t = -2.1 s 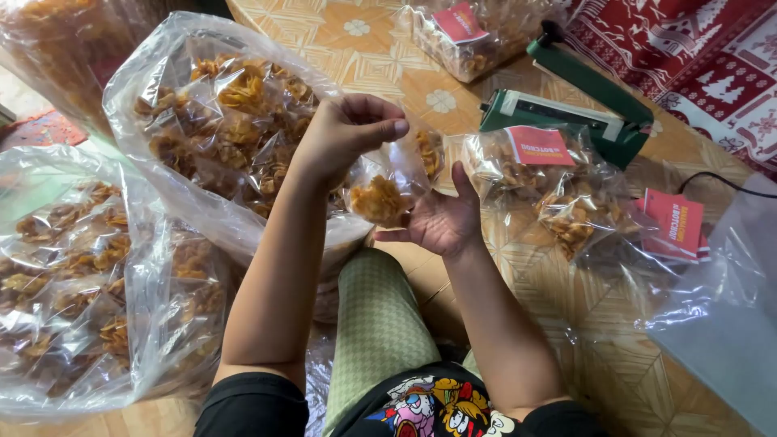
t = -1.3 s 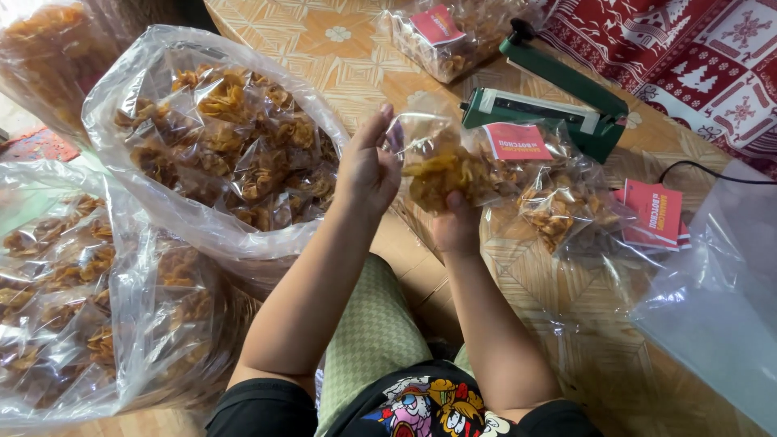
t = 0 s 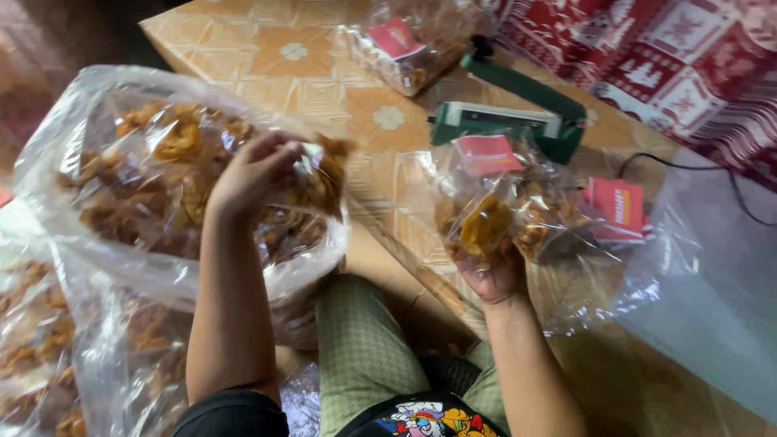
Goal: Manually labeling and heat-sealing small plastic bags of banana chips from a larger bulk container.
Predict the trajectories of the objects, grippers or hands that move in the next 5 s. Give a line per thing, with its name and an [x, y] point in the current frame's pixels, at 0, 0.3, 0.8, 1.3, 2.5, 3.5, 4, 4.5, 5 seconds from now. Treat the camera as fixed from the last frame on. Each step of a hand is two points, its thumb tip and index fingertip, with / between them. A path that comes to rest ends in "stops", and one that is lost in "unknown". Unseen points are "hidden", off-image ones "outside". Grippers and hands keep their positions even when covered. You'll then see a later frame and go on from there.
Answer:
large clear bag with pink label: [516, 200] [516, 200] [516, 200] [520, 213] [510, 215] [522, 221] [502, 212] stops
bunch of small banana chip packets: [476, 225] [494, 270] [716, 345] [740, 417] [523, 253] [534, 229] hidden hidden hidden
left hand: [299, 149]/[305, 143] [463, 225]/[461, 226] [526, 213]/[529, 208] [555, 328]/[574, 322] [556, 334]/[588, 318] [557, 350]/[564, 328] [560, 222]/[578, 202] [560, 224]/[574, 205] [559, 224]/[573, 207]
right hand: [506, 237]/[486, 210] [537, 295]/[510, 286] outside/[751, 332] outside [515, 285]/[525, 271] [514, 289]/[525, 247] [562, 245]/[585, 231] [515, 261]/[537, 255] [515, 237]/[516, 231]

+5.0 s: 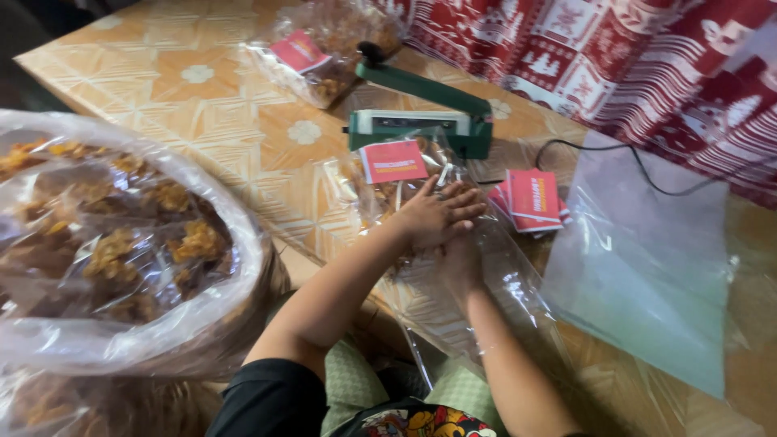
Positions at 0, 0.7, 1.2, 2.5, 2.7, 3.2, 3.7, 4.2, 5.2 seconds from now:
large clear bag with pink label: [422, 218] [418, 215] [410, 204] stops
bunch of small banana chip packets: hidden hidden hidden [240, 252] [227, 259] [250, 240] [291, 215] [366, 244] [552, 256]
left hand: [472, 226]/[484, 207] [419, 232]/[432, 210] [186, 216]/[174, 211] [184, 283]/[185, 244] [230, 284]/[234, 226] [157, 310]/[140, 289] [182, 209]/[170, 205] [326, 242]/[345, 196] [499, 184]/[503, 173]
right hand: [439, 243]/[440, 236] [509, 225]/[516, 191] [214, 275]/[204, 265] [261, 218]/[249, 230] [214, 258]/[218, 230] [269, 230]/[263, 229] [330, 211]/[304, 196] [431, 249]/[364, 224] [594, 267]/[573, 235]

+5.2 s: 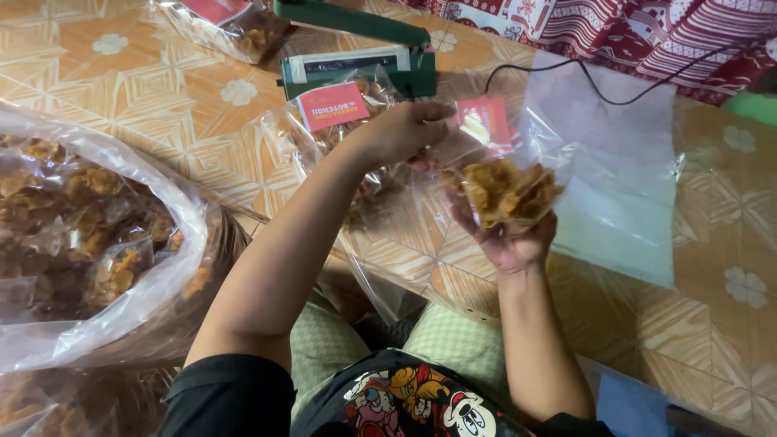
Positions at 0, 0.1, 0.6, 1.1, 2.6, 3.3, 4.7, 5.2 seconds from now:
large clear bag with pink label: [358, 152] [358, 152] [375, 162] [372, 162] [378, 165] [383, 170] [386, 187] [388, 194]
bunch of small banana chip packets: [504, 188] [536, 192] [582, 246] [592, 274] [468, 244] [455, 212] [441, 195] [444, 208]
left hand: [442, 122]/[447, 111] [451, 125]/[449, 113] [427, 276]/[434, 267] [439, 269]/[442, 251] [426, 261]/[466, 218] [427, 293]/[458, 248] [310, 86]/[314, 52] [321, 75]/[314, 56]
right hand: [544, 192]/[521, 164] [573, 189]/[553, 162] [636, 262]/[600, 225] [644, 283]/[598, 248] [434, 286]/[473, 243] [451, 249]/[462, 208] [464, 206]/[475, 198] [474, 207]/[476, 199]

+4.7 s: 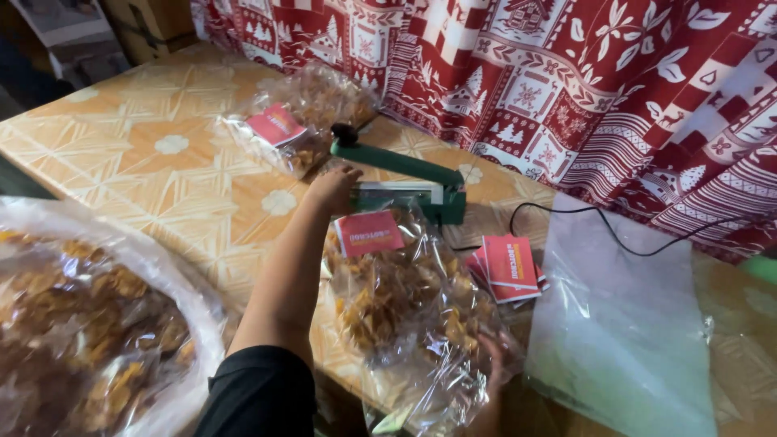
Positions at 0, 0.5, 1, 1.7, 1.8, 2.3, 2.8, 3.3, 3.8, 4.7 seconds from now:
bunch of small banana chip packets: [464, 325] [465, 336] [457, 331] [460, 324] [461, 323] [449, 334] [457, 333] [453, 331] [460, 340] [446, 336]
left hand: [348, 206]/[358, 178] [360, 198]/[357, 181] [361, 201]/[357, 184] [347, 200]/[338, 170] [338, 206]/[314, 185] [344, 249]/[298, 230] [401, 417]/[336, 351] outside/[344, 367] [434, 402]/[432, 373] [122, 337]/[126, 338]
right hand: [488, 342]/[500, 336] [498, 338]/[500, 331] [498, 341]/[503, 329] [455, 375]/[482, 335] [452, 377]/[478, 331] [440, 380]/[474, 341] [425, 378]/[494, 350] [425, 360]/[477, 336] [474, 427]/[508, 381] [169, 363]/[156, 342]

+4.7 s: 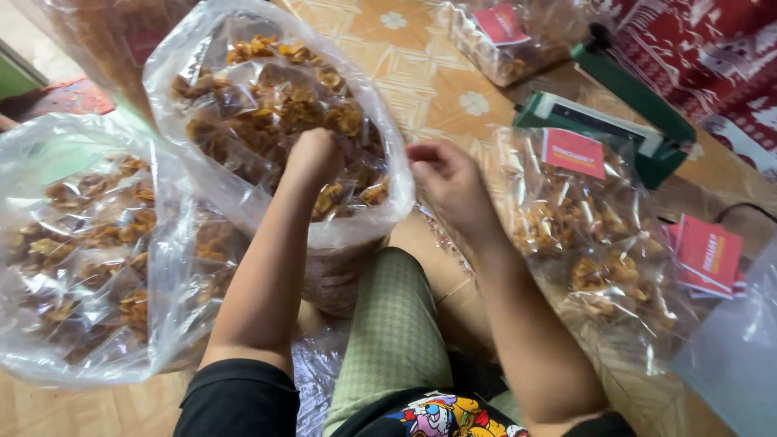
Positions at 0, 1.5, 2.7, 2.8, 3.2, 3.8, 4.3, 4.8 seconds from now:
bunch of small banana chip packets: hidden [373, 196] [403, 185] [405, 182] [438, 179] [492, 227] [693, 295] outside
left hand: [341, 153]/[340, 156] [302, 108]/[285, 104] [336, 168]/[309, 135] [320, 163]/[308, 137] [311, 143]/[308, 141] [454, 185]/[451, 184] [578, 176]/[577, 172] [588, 369]/[592, 361]
right hand: [415, 167]/[411, 148] [385, 189]/[387, 185] [422, 181]/[414, 179] [425, 182]/[415, 179] [466, 180]/[447, 171] [552, 234]/[512, 203] outside/[740, 272] outside

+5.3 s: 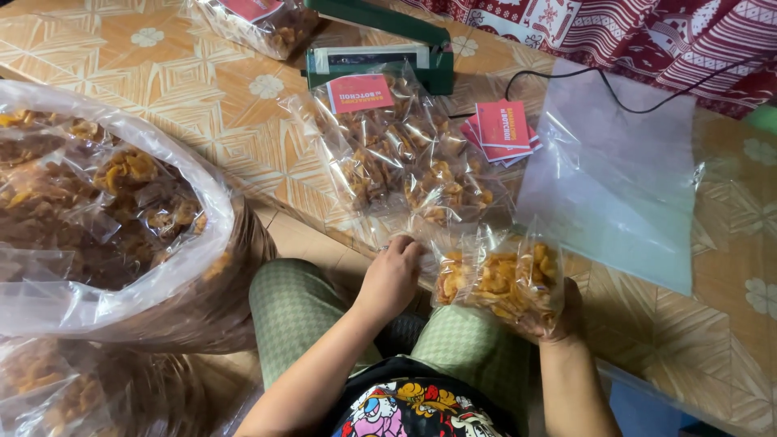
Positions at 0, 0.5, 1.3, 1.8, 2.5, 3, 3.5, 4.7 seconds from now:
large clear bag with pink label: [395, 160] [396, 158] [394, 161] [396, 165] [392, 165] [396, 171] [390, 177] [354, 172]
bunch of small banana chip packets: [500, 277] [479, 257] [430, 245] [398, 217] [401, 213] [400, 211] [394, 216] [394, 216]
left hand: [415, 270]/[420, 253] [395, 253]/[409, 230] [401, 272]/[423, 226] [420, 298]/[439, 263] [405, 286]/[422, 268] [415, 303]/[432, 276] [418, 314]/[439, 281] [173, 246]/[162, 228]
right hand: [571, 262]/[557, 245] [533, 251]/[515, 234] [413, 272]/[437, 226] [373, 247]/[407, 207] [405, 264]/[417, 219] [390, 252]/[405, 241] [405, 267]/[409, 243] [353, 230]/[352, 210]

